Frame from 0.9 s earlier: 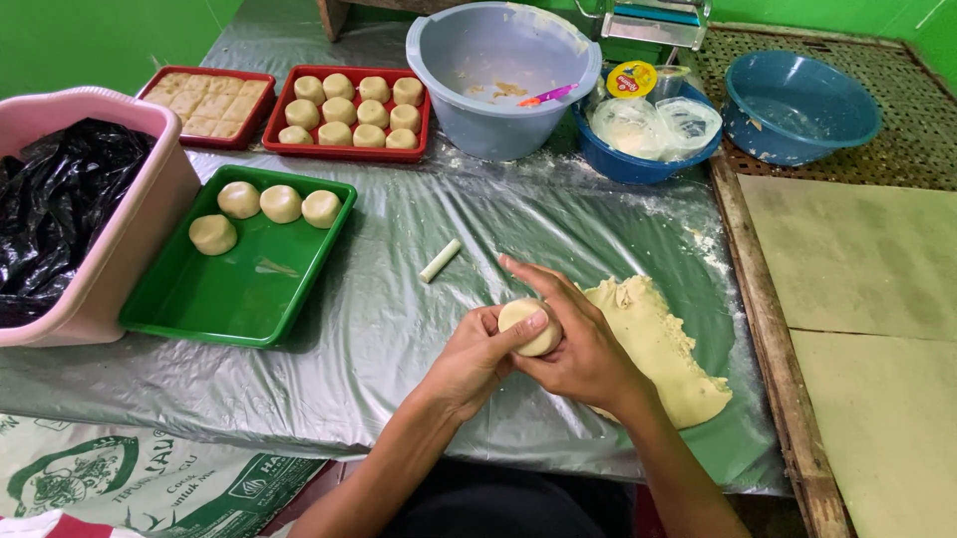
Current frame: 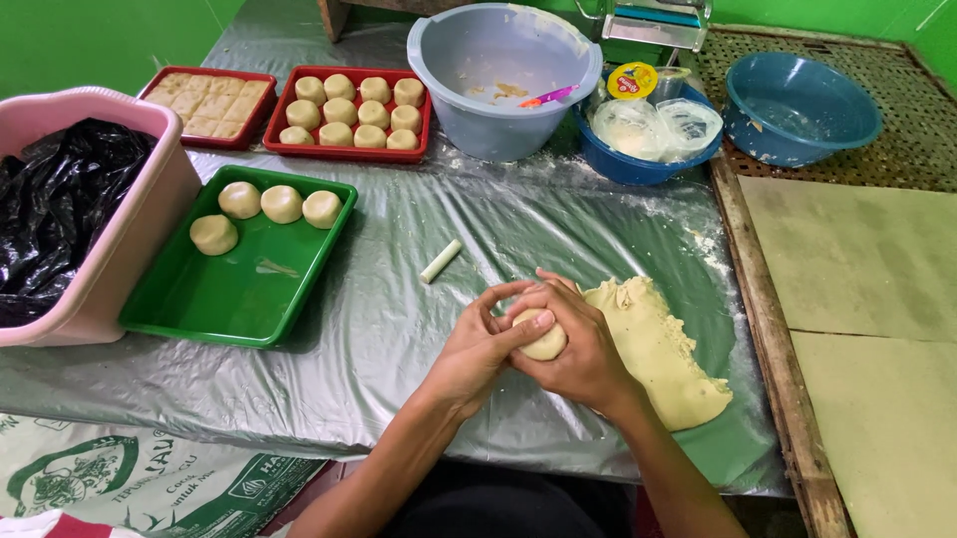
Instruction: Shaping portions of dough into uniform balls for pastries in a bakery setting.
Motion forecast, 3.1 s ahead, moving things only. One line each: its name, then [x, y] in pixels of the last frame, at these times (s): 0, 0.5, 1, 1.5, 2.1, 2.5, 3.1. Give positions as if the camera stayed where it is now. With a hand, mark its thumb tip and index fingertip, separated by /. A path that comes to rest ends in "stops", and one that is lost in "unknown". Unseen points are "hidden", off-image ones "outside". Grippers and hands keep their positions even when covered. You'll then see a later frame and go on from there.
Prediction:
pale dough ball: [538, 333] [538, 332] [539, 334] [525, 325] [531, 312] [531, 320] [520, 321]
left hand: [544, 320]/[529, 292] [551, 333]/[531, 293] [547, 329]/[534, 296] [530, 313]/[515, 289] [496, 287]/[541, 300] [508, 303]/[532, 302] [505, 297]/[536, 297]
right hand: [507, 346]/[509, 312] [506, 352]/[509, 311] [509, 344]/[510, 308] [511, 352]/[505, 297] [517, 338]/[520, 291] [515, 352]/[516, 292] [510, 352]/[509, 285]

